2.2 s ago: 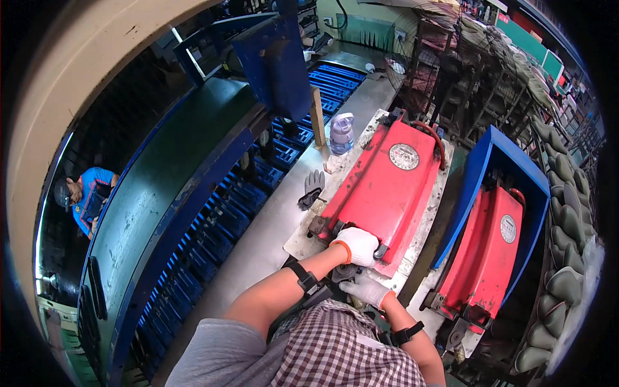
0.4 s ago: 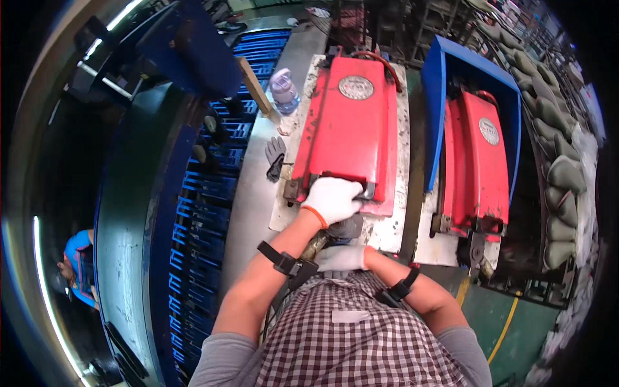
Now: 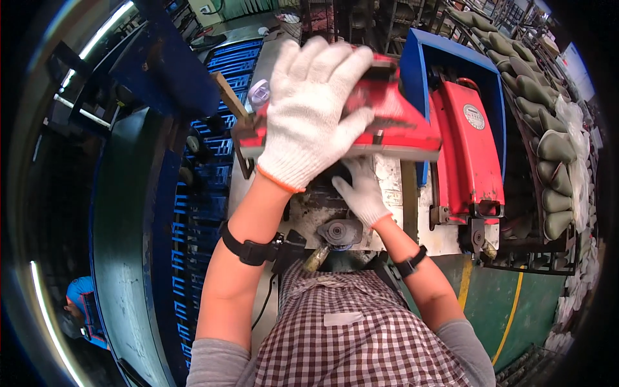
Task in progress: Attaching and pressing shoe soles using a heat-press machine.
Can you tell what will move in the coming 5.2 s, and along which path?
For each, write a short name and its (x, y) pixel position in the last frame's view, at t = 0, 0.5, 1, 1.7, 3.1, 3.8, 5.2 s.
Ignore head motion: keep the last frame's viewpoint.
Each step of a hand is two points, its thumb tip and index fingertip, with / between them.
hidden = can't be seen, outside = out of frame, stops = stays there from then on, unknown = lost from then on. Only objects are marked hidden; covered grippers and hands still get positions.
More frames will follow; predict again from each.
red press lid: (363, 106) (338, 59) stops
black shoe on pale green last: hidden (334, 165) (200, 216) (187, 211) (190, 204) stops
left hand: (362, 106)/(370, 58) (259, 191)/(256, 174) (228, 237)/(231, 227) (206, 228)/(185, 223) (244, 256)/(222, 252) (216, 245)/(213, 243) (206, 288)/(208, 294)
right hand: (335, 181)/(347, 154) (352, 162)/(351, 148) (327, 224)/(328, 198) (335, 225)/(333, 214) (330, 224)/(333, 215) (331, 227)/(334, 219) (336, 221)/(333, 212)

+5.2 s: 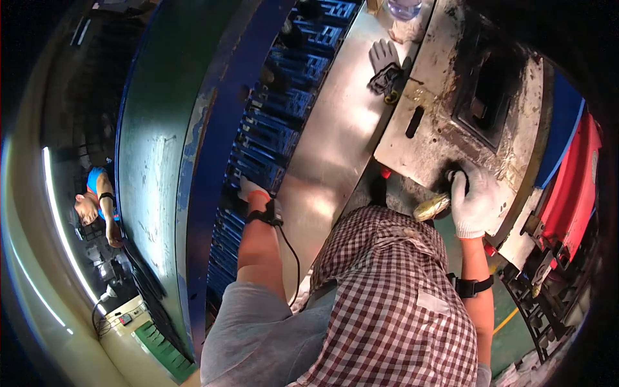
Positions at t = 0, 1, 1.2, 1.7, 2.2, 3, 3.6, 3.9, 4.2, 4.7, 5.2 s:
red press lid: hidden hidden hidden hidden (537, 51) (501, 80) (492, 77) (497, 82) stops
black shoe on pale green last: hidden (236, 197) (283, 161) (502, 87) (491, 72) hidden hidden hidden hidden hidden hidden
metal press latch with brass handle: (445, 193) (445, 193) (445, 193) (445, 193) (445, 193) (445, 193) (465, 194) (473, 186) stops
metal press latch with brass handle: (542, 271) (542, 271) (542, 271) (542, 271) (542, 271) (542, 271) (542, 271) (542, 271) (532, 259) (538, 273) (538, 273)
left hand: (244, 177)/(243, 185) (243, 215)/(236, 205) (269, 191)/(277, 175) (468, 84)/(428, 8) unknown
right hand: (462, 173)/(465, 162) (460, 176)/(462, 167) (444, 179)/(445, 165) (487, 96)/(508, 80) (465, 92)/(495, 79) (442, 229)/(432, 217) (457, 214)/(443, 217) (539, 262)/(541, 256) (529, 272)/(532, 268) (538, 251)/(540, 247) (571, 208)/(571, 200)

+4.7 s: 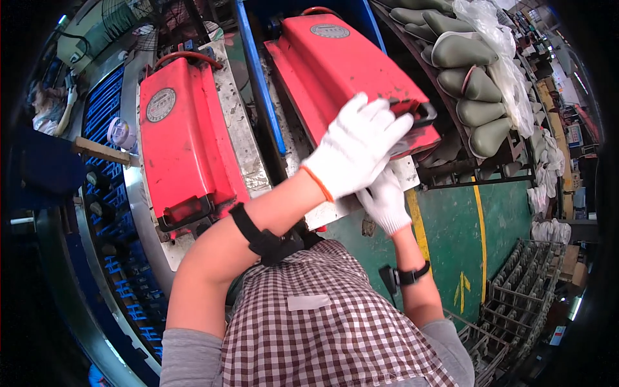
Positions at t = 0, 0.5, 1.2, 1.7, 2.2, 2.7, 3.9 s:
red press lid with blue hood: (343, 77) (402, 39) (378, 19) stops
black shoe on pale green last: hidden (344, 122) (196, 257) (133, 290) (146, 284) (131, 272) (107, 283)
left hand: (384, 150)/(406, 118) outside (206, 229)/(189, 184) (131, 249)/(128, 220) (152, 292)/(151, 277) (128, 276)/(125, 278) (231, 212)/(218, 209)
right hand: (360, 183)/(362, 175) (360, 107)/(362, 98) (303, 224)/(275, 214) (233, 231)/(220, 225) (179, 277)/(165, 263) (239, 245)/(218, 235) (237, 249)/(242, 234)

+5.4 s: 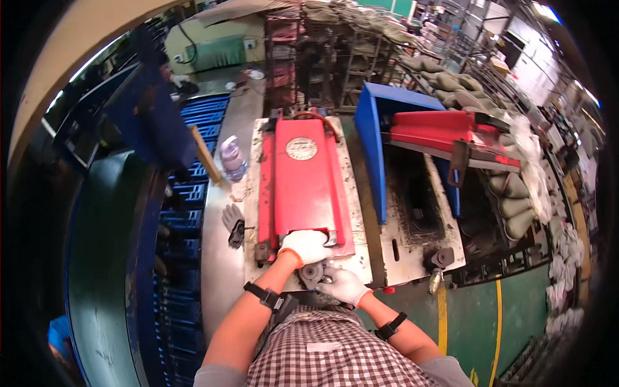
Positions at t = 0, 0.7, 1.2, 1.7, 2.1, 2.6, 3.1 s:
left hand: (336, 250)/(320, 247) (339, 249)/(321, 246) (337, 247)/(324, 242) (313, 262)/(315, 239) (307, 263)/(307, 239) (308, 258)/(308, 239) (305, 250)/(297, 225)

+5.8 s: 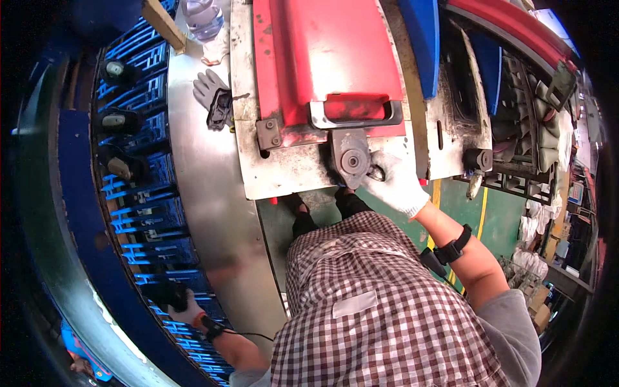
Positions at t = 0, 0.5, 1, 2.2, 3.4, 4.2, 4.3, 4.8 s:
red press lid with blue hood: (517, 34) (517, 34) (517, 34) (501, 68) (460, 65) stops
black shoe on pale green last: (166, 294) (221, 201) (471, 99) hidden hidden hidden hidden hidden
left hand: (185, 289)/(172, 291) (241, 291)/(214, 217) (499, 121)/(456, 42) (534, 113)/(547, 103) (388, 130)/(406, 109) (315, 145)/(309, 132) (315, 144)/(307, 130) (335, 143)/(338, 124)
right hand: (363, 180)/(371, 170) (389, 182)/(386, 151) (479, 129)/(476, 98) (479, 164)/(475, 165) (488, 166)/(488, 161) (479, 156)/(480, 149) stops

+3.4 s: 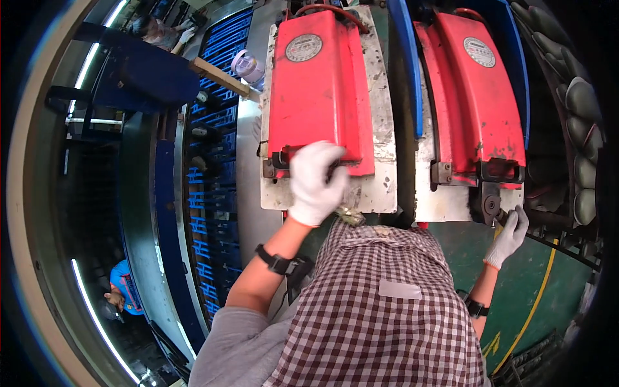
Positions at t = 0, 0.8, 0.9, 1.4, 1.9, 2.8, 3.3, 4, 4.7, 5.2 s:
left hand: (343, 169)/(347, 153) (313, 176)/(302, 167) (312, 174)/(300, 166) (323, 175)/(320, 162) (343, 174)/(321, 168) (338, 174)/(325, 168) stops
right hand: (516, 214)/(519, 208) (507, 201)/(511, 193) (507, 201)/(510, 194) stops

